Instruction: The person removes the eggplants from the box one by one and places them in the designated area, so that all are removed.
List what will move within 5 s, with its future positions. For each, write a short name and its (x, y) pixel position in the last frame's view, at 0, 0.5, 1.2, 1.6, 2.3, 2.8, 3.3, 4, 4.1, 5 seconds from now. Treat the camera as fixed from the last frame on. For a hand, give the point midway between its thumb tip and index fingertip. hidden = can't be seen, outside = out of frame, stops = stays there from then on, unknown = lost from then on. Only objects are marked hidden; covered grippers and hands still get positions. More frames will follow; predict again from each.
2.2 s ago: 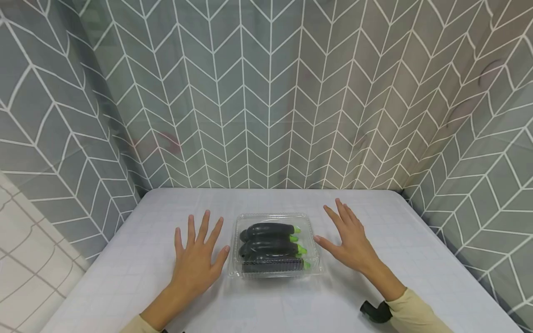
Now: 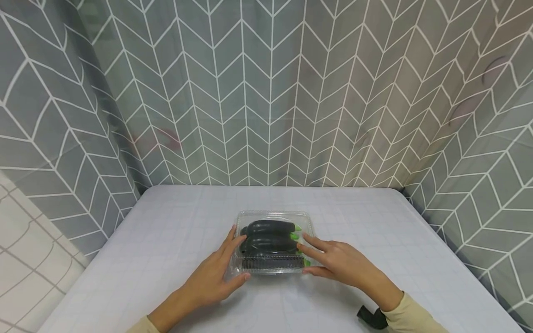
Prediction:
clear plastic box lid: (274, 239) (274, 239) (272, 237) (271, 235) (271, 235) (271, 233) (271, 229) (274, 219) (275, 216) (272, 186)
left hand: (245, 257) (245, 257) (246, 256) (244, 255) (239, 253) (235, 251) stops
right hand: (299, 262) (301, 262) (306, 253) (304, 253) (303, 253) (304, 251) (306, 240) (314, 228) (315, 227) (318, 225)

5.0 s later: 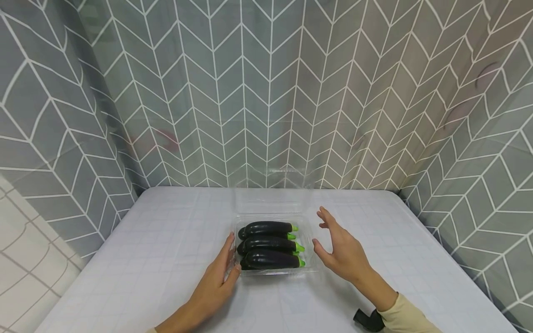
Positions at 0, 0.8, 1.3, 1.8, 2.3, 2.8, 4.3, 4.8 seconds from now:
clear plastic box lid: (271, 188) (268, 202) stops
dark purple eggplant: (272, 243) (272, 243) (272, 243) (272, 243) (273, 243) (274, 243) (279, 232) (285, 224)
right hand: (317, 227) (303, 241) (294, 246) (283, 245) (281, 247) (281, 247) (291, 231) (294, 225)

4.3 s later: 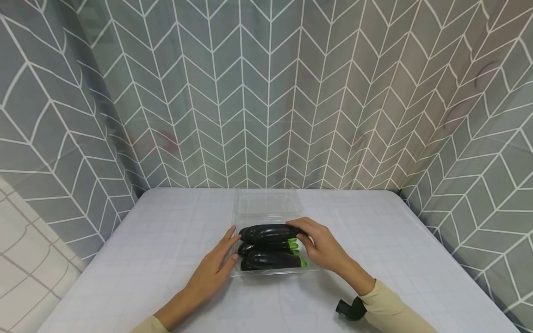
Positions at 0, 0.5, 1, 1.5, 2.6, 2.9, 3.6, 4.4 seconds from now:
dark purple eggplant: (279, 232) (285, 224) (289, 216) (296, 207) (312, 191) (315, 189) (320, 185) (323, 193)
right hand: (290, 232) (294, 225) (299, 215) (306, 206) (322, 190) (325, 187) (330, 184) (333, 192)

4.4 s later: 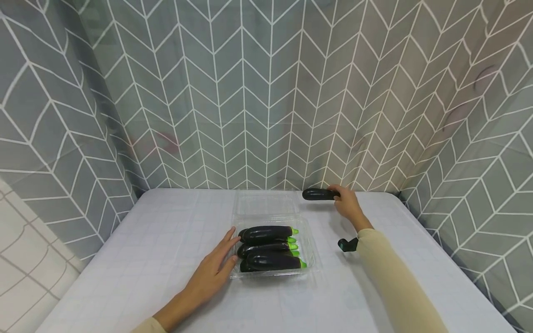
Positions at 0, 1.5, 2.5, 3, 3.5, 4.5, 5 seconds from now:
dark purple eggplant: (323, 194) (323, 205) stops
right hand: (333, 193) (330, 203) (315, 195) (300, 201) (292, 208) (273, 227) (269, 232)

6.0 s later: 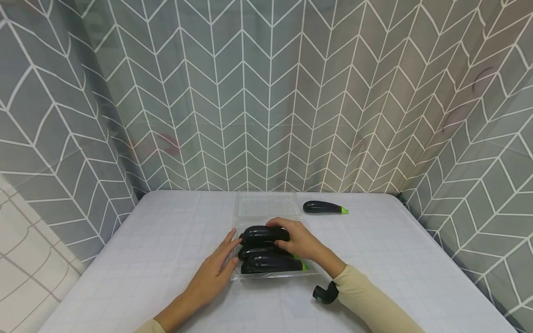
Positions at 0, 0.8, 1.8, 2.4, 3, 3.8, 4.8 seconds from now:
dark purple eggplant: (270, 233) (270, 230) (273, 226) (279, 223) (287, 218) (303, 208) (317, 205)
right hand: (268, 236) (270, 232) (275, 227) (280, 224) (289, 220) (304, 210) (319, 206)

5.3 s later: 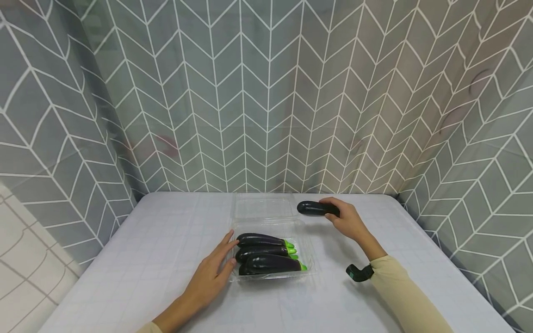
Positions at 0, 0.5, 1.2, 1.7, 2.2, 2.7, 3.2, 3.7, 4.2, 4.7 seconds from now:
dark purple eggplant: (320, 209) (324, 209) (325, 214) (326, 218) stops
right hand: (322, 209) (327, 209) (328, 215) (328, 218) (328, 219) (330, 219) (329, 216) (322, 211) (310, 215) (298, 223)

